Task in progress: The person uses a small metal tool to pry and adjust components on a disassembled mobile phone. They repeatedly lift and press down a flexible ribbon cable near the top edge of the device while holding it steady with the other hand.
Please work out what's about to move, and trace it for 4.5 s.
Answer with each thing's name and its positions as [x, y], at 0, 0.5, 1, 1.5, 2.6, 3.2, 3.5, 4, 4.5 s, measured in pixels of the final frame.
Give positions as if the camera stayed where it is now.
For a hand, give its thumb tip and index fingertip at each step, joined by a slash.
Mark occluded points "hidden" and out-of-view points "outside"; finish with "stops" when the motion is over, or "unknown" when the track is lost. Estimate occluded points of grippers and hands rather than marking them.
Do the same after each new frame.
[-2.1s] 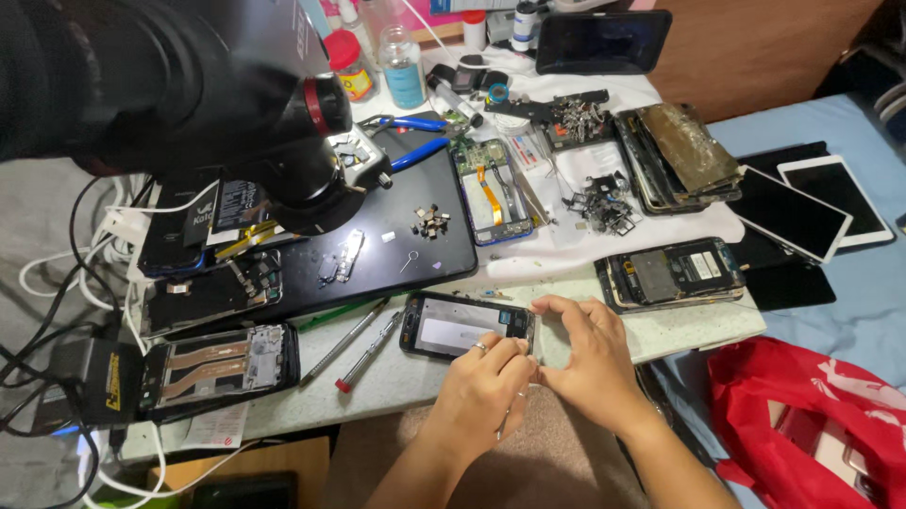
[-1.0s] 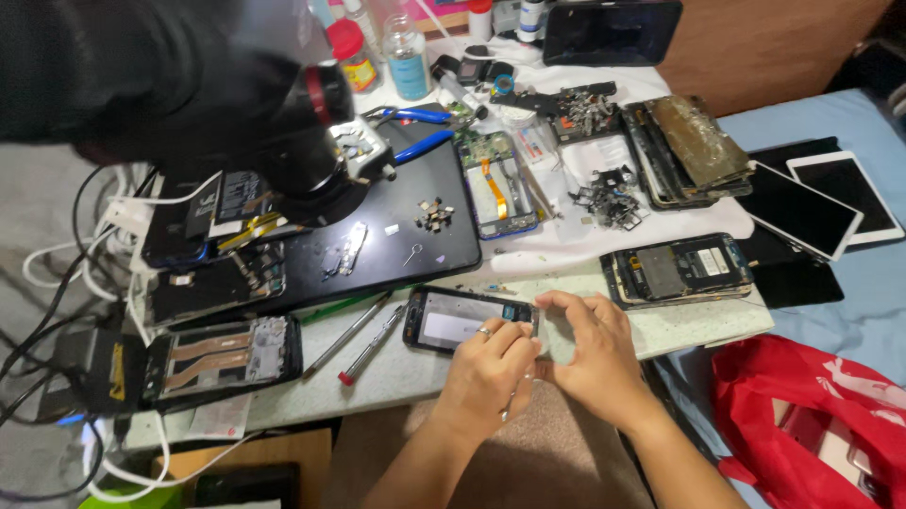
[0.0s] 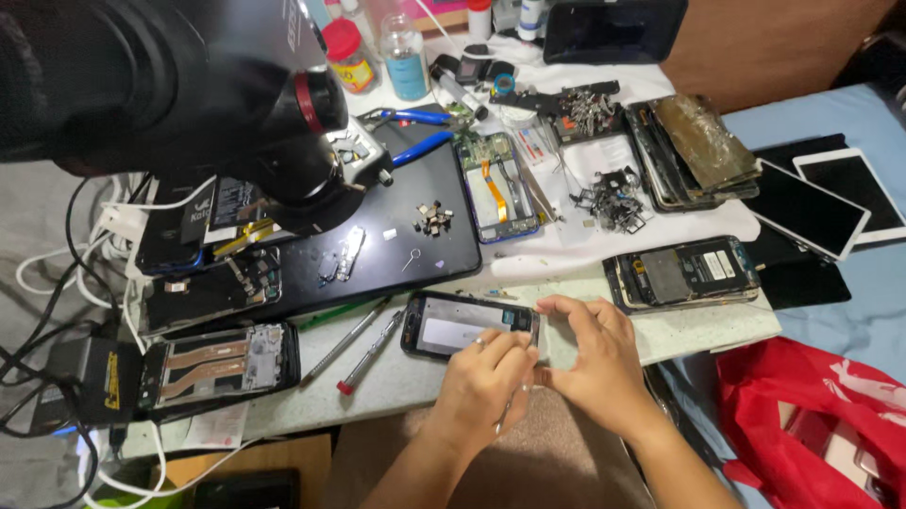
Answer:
thin metal pry tool: [510, 402] [515, 399] [504, 397] [519, 400] [504, 397] [499, 366] [484, 358] [501, 368] [483, 333]
left hand: [521, 376]/[532, 350] [526, 371]/[533, 350] [525, 364]/[528, 350] [530, 368]/[531, 352] [526, 364]/[527, 352] [522, 340]/[517, 333] [513, 331]/[507, 333] [525, 342]/[519, 339] [506, 326]/[504, 326]
right hand: [527, 371]/[544, 303] [529, 368]/[542, 304] [525, 373]/[543, 305] [528, 365]/[538, 308] [525, 372]/[545, 303] [523, 378]/[542, 308] [520, 381]/[543, 307] [524, 377]/[544, 308] [532, 347]/[538, 303]

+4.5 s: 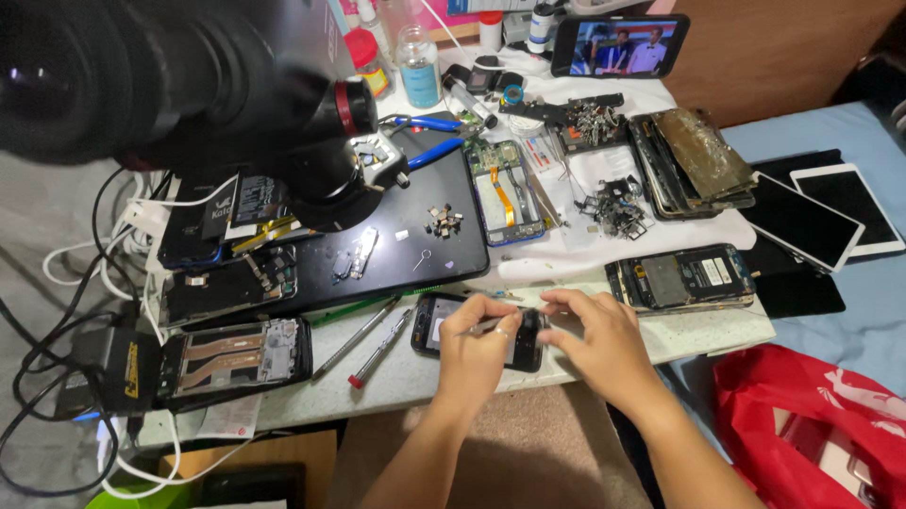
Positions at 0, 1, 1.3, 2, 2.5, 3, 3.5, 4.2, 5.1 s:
thin metal pry tool: [493, 325] [502, 353] [495, 350] [463, 364] [491, 412] [486, 411] [473, 404] [485, 397] [484, 399]
left hand: [516, 319]/[514, 319] [522, 339]/[522, 323] [523, 334]/[518, 321] [500, 350]/[494, 339] [514, 394]/[514, 387] [510, 399]/[516, 387] [510, 391]/[505, 384] [509, 389]/[508, 381] [517, 390]/[510, 386]
right hand: [540, 339]/[547, 298] [623, 272]/[615, 271] [570, 397]/[571, 393] [564, 419]/[549, 397] [551, 375]/[559, 334] [539, 371]/[542, 342] [536, 375]/[540, 351] [544, 375]/[531, 325] [550, 366]/[534, 297]

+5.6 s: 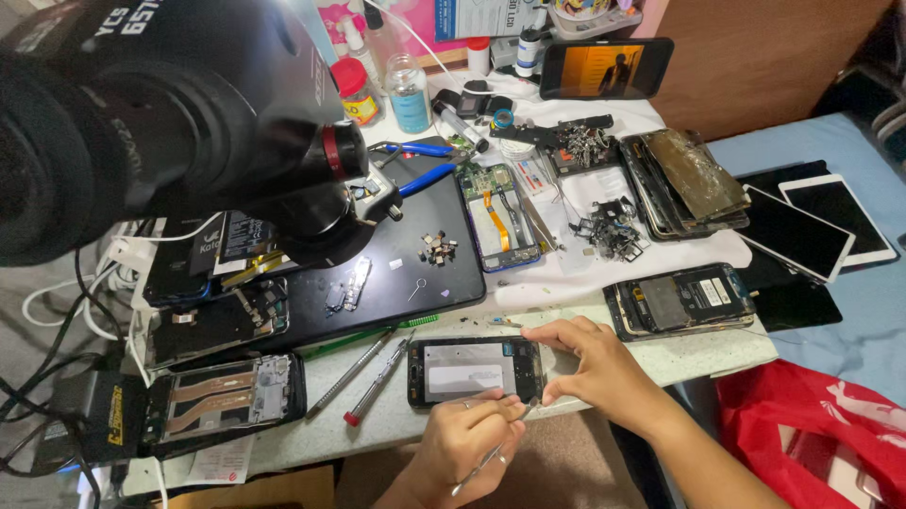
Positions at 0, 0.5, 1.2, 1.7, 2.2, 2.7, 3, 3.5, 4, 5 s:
thin metal pry tool: [490, 454] [495, 461] [481, 440] [474, 433] [476, 434] [478, 440] [488, 446] [477, 431] [488, 451] [393, 495]
left hand: [520, 428]/[512, 428] [521, 431]/[514, 434] [510, 428]/[511, 421] [508, 425]/[503, 417] [510, 427]/[506, 421] [509, 431]/[511, 424] [517, 430]/[513, 426] [517, 415]/[504, 416] [514, 439]/[518, 430] [423, 426]/[423, 421]
right hand: [543, 400]/[528, 333] [543, 399]/[526, 337] [541, 401]/[526, 334] [543, 399]/[527, 333] [541, 400]/[527, 333] [544, 401]/[528, 333] [543, 400]/[528, 334] [544, 403]/[527, 335] [543, 401]/[527, 335] [540, 409]/[536, 391]

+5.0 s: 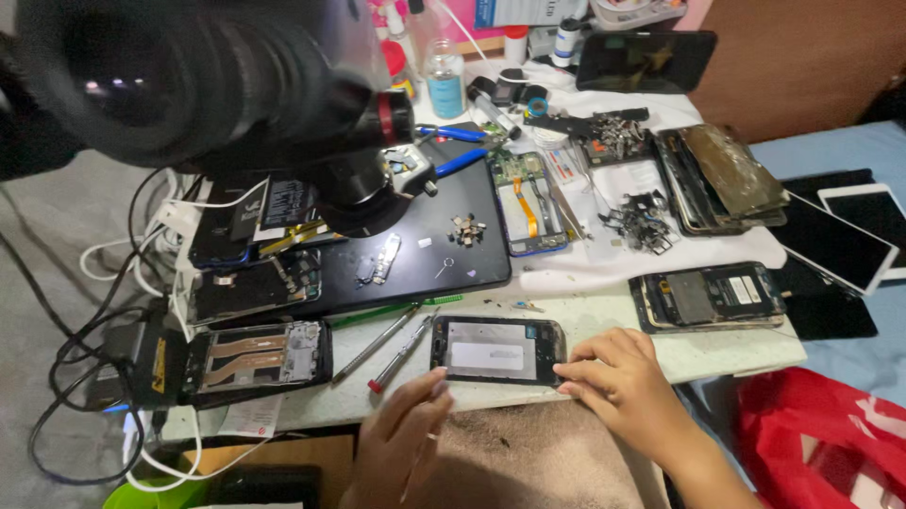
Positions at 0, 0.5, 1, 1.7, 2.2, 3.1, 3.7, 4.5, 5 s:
thin metal pry tool: [418, 460] [479, 419] [492, 414] [498, 412] [497, 411] [463, 381] [407, 347] stops
left hand: [449, 397]/[449, 392] [465, 394]/[470, 374] [466, 391]/[480, 368] [472, 397]/[485, 370] [468, 391]/[483, 370] [461, 371]/[478, 357] [380, 357]/[392, 340] [405, 370]/[393, 361] [389, 353]/[387, 355]
right hand: [565, 390]/[562, 372] [560, 377]/[564, 372] [577, 353]/[574, 348] [578, 344]/[576, 340] [586, 317]/[585, 320] [697, 444]/[693, 438] [648, 434]/[654, 430] [639, 458]/[650, 460] [540, 416]/[548, 408]

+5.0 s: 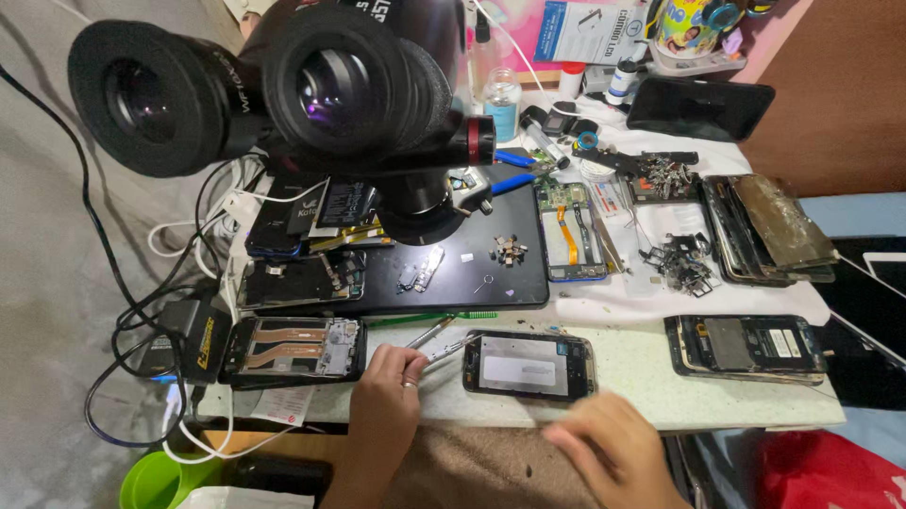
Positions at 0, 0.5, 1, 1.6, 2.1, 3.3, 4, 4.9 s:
thin metal pry tool: [442, 352] [431, 343] [428, 348] [432, 344] [407, 353] stops
silver screwdriver with red cap: [435, 363] [428, 352] [425, 360] [418, 359] [475, 337] [585, 384] [591, 380] [596, 388]
left hand: [421, 358]/[418, 360] [427, 364]/[416, 348] [433, 362]/[419, 356] [430, 362]/[422, 350] [481, 346]/[471, 321] [568, 389]/[581, 360] [570, 394]/[587, 368] [583, 399]/[593, 376]
right hand: [562, 439]/[570, 431] [462, 344]/[461, 340] [465, 355]/[462, 345] [456, 349]/[456, 340] [529, 360]/[522, 344] [583, 400]/[575, 388] [578, 400]/[575, 389] [583, 401]/[581, 396]

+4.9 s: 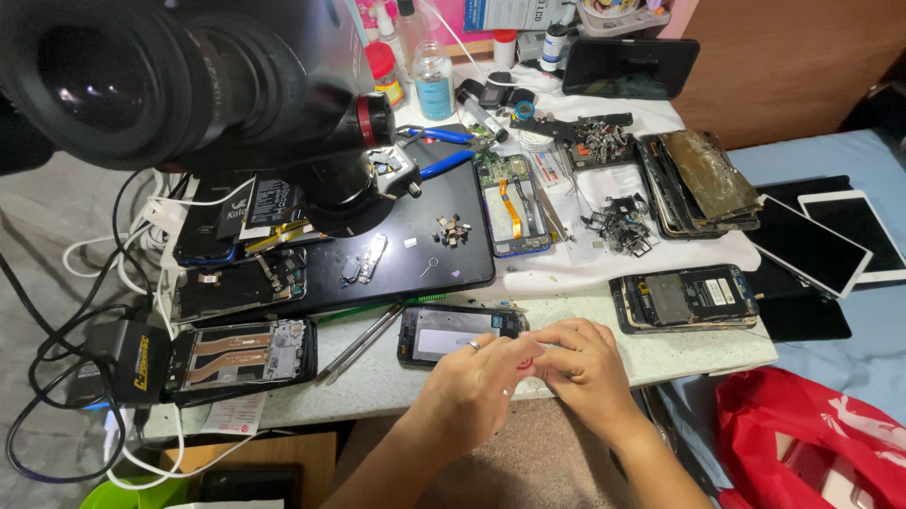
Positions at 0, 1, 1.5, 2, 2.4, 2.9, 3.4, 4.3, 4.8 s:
left hand: [527, 373]/[532, 350] [516, 383]/[511, 375] [516, 388]/[517, 378] [520, 386]/[512, 372] [516, 385]/[515, 373] [541, 383]/[545, 370] [544, 381]/[549, 372] [543, 378]/[543, 363] [531, 373]/[534, 360]
right hand: [536, 373]/[533, 368] [539, 367]/[539, 352] [521, 367]/[513, 333] [527, 375]/[541, 335] [533, 368]/[532, 324] [537, 380]/[532, 339] [531, 376]/[533, 336] [528, 376]/[533, 344] [530, 376]/[530, 347]

